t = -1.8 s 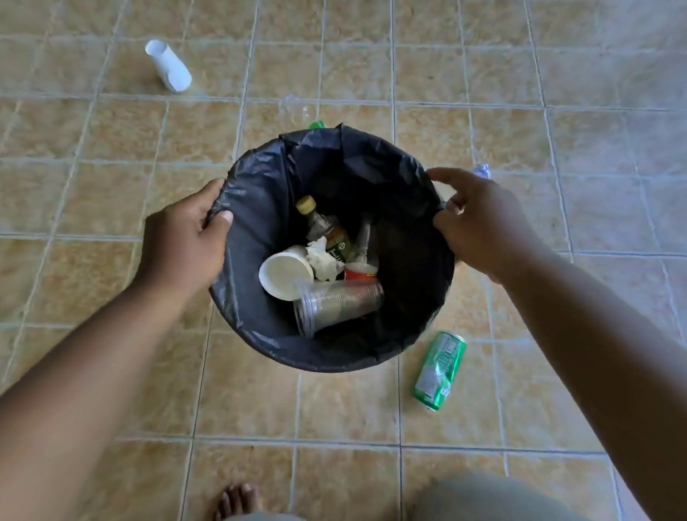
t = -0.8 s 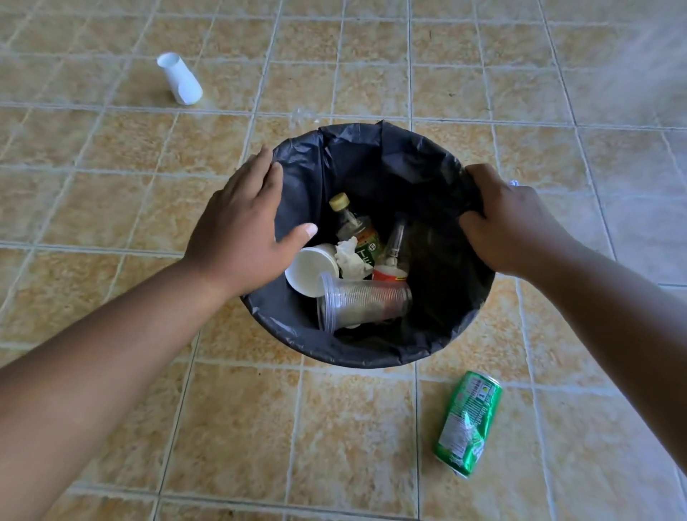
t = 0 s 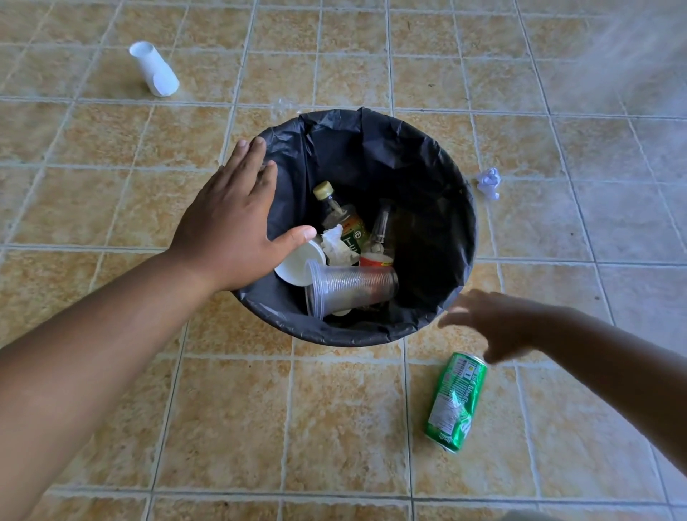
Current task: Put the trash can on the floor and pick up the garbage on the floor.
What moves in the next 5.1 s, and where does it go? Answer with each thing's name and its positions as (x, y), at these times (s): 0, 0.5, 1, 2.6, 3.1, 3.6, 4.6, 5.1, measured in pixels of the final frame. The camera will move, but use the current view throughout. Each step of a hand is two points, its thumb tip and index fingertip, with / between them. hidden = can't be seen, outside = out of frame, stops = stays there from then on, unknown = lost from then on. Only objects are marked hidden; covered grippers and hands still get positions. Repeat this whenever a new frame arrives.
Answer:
black-lined trash can: (352, 228) (352, 228) (352, 228) (352, 228) (352, 228) (352, 228) (229, 262) (50, 315)
green Sprite can: (455, 402) (463, 314) (390, 120) (386, 236) (386, 236) (386, 236) (262, 269) (102, 313)
crumpled white paper: (488, 183) (488, 183) hidden hidden (505, 93) (393, 231) (293, 307) (131, 348)
left hand: (310, 224)/(268, 157) (310, 216)/(271, 156) (304, 205)/(271, 152) (331, 194)/(295, 143) (330, 195)/(294, 140) (311, 197)/(288, 145) (68, 226)/(77, 188) outside
right hand: (484, 360)/(438, 325) (490, 324)/(468, 290) (413, 183)/(426, 148) unknown

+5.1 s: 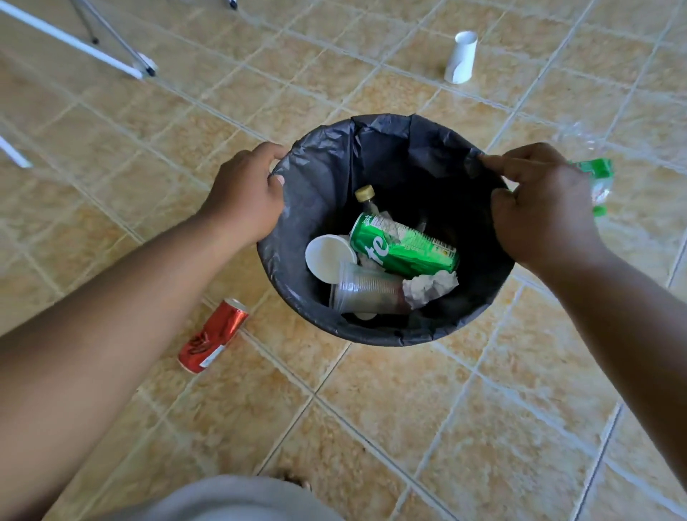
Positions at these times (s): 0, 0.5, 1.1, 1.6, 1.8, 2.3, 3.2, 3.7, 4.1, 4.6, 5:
black-lined trash can: (386, 230) (369, 224) (363, 226) (363, 226) (363, 226) (363, 226) (395, 135) (464, 67) (472, 35) (444, 56) (443, 53)
green Sprite can: (404, 246) (389, 240) (388, 239) (388, 239) (388, 239) (388, 239) (415, 153) (474, 90) (479, 59) (454, 82) (449, 86)
crumpled white paper: (429, 288) (413, 278) (414, 278) (414, 278) (414, 278) (414, 278) (440, 179) (515, 88) (532, 40) (495, 64) (491, 60)
red soda can: (213, 335) (213, 335) (213, 335) (202, 283) (188, 137) (320, 234) (334, 145) (407, 96) (421, 72) (399, 79) (394, 82)
left hand: (277, 174)/(283, 150) (268, 174)/(274, 151) (255, 276)/(235, 266) (229, 265)/(215, 266) (185, 105)/(168, 94) (361, 201)/(318, 186) (294, 72)/(302, 30) (364, 39)/(364, 2) (385, 16)/outside (371, 24)/outside (405, 21)/outside
right hand: (507, 190)/(488, 158) (440, 210)/(448, 167) (405, 229)/(416, 175) (409, 227)/(421, 177) (408, 227)/(420, 178) (408, 224)/(421, 177) (528, 74)/(510, 32) outside outside (536, 15)/outside (496, 28)/outside

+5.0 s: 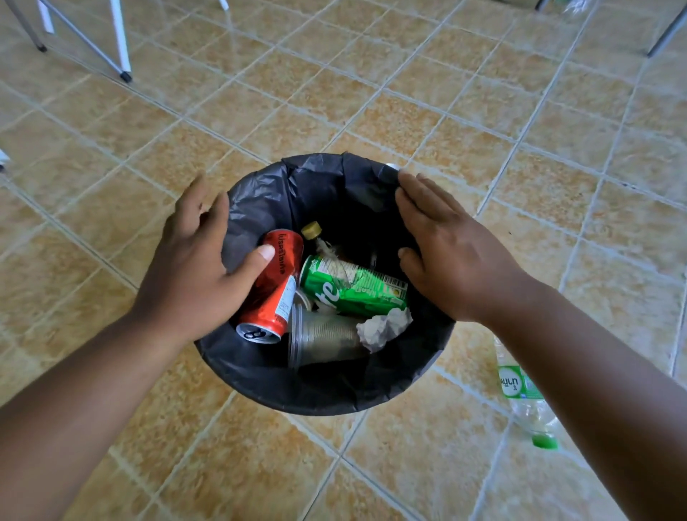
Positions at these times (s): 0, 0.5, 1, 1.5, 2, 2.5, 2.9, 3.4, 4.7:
black-lined trash can: (325, 284) (325, 284) (325, 284) (325, 284) (325, 284) (325, 284) (328, 283) (252, 235) (245, 213)
green Sprite can: (353, 288) (353, 288) (353, 288) (353, 288) (353, 288) (353, 288) (351, 285) (281, 245) (274, 225)
crumpled white paper: (383, 329) (383, 329) (383, 329) (383, 329) (383, 329) (383, 329) (398, 329) (316, 272) (305, 248)
red soda can: (272, 287) (272, 287) (272, 287) (272, 287) (272, 287) (272, 287) (273, 290) (212, 256) (207, 237)
clear plastic bottle with green label: (524, 381) (524, 381) (524, 381) (529, 359) (538, 102) (366, 288) (361, 284) (277, 235) (272, 212)
dented white paper cup: (393, 168) hidden hidden hidden hidden hidden hidden hidden (388, 207)
left hand: (267, 247)/(223, 192) (285, 266)/(239, 202) (286, 264)/(239, 201) (288, 263)/(239, 202) (270, 256)/(238, 198) (237, 266)/(237, 203) (211, 265)/(230, 201) (139, 231)/(148, 171) (139, 206)/(142, 151)
right hand: (408, 245)/(407, 190) (399, 246)/(399, 185) (494, 275)/(516, 252) (494, 307)/(514, 277) (673, 36)/(662, 57) (386, 238)/(413, 177) (442, 241)/(411, 181) (346, 180)/(317, 136) (390, 192)/(383, 191)

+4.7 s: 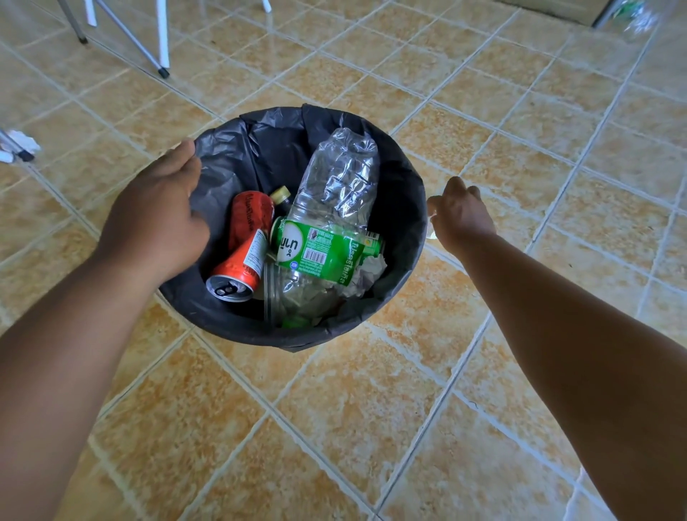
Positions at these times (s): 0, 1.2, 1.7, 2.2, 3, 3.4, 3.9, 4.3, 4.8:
black-lined trash can: (293, 227) (297, 227) (270, 250) hidden outside outside (124, 23) (113, 18) (97, 16)
crumpled white paper: (365, 275) (363, 273) (341, 282) hidden outside outside (151, 34) (142, 29) (131, 27)
red soda can: (244, 247) (237, 280) (192, 312) hidden outside outside (82, 49) (76, 44) (66, 48)
clear plastic bottle with green label: (326, 228) (327, 226) (295, 243) hidden outside outside (136, 17) (129, 13) (114, 13)
dented white paper cup: (433, 226) (258, 221) (218, 253) hidden outside outside (100, 15) (92, 9) (74, 6)
left hand: (179, 211)/(188, 150) (191, 192)/(185, 148) (108, 258)/(102, 186) unknown
right hand: (444, 211)/(436, 209) (371, 169)/(383, 140) (395, 189)/(358, 131) unknown

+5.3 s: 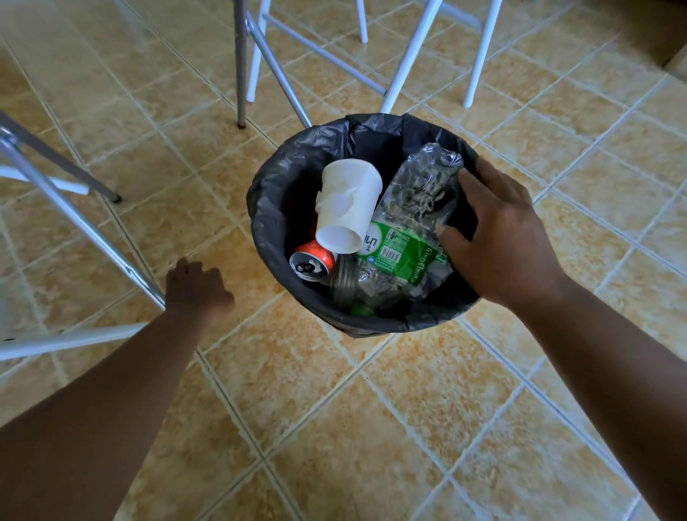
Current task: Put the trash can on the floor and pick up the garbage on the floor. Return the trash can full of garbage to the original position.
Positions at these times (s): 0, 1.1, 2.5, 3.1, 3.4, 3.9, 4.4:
crumpled white tissue: hidden (214, 234) (306, 214) hidden hidden hidden hidden
left hand: (225, 295)/(212, 288) (218, 253)/(214, 241) (266, 177)/(271, 155) unknown
right hand: (445, 225)/(467, 169) (444, 225)/(464, 173) (499, 220)/(493, 172) unknown

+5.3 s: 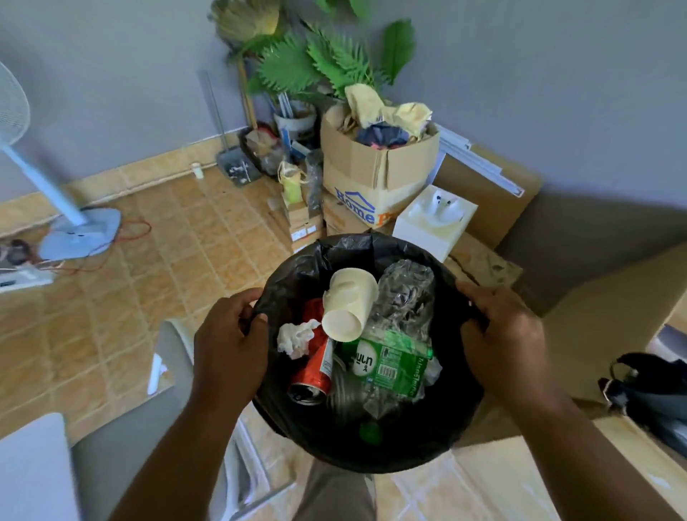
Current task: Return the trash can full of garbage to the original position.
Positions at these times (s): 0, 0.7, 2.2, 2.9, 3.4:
black-lined trash can: (367, 351) (256, 172) outside outside (15, 415)
crumpled white paper: (432, 372) (292, 167) outside outside (23, 389)
red soda can: (315, 357) (223, 187) outside outside (25, 427)
clear plastic bottle with green label: (395, 342) (269, 163) outside outside (15, 405)
dented white paper cup: (349, 304) (233, 154) outside outside (1, 429)
crumpled white tissue: (297, 337) (208, 180) outside outside (20, 435)
left hand: (260, 316)/(263, 290) (178, 174)/(172, 162) outside (13, 403)/outside (39, 438)/(9, 461)
right hand: (479, 320)/(464, 282) (309, 140)/(298, 127) outside outside (10, 383)/outside

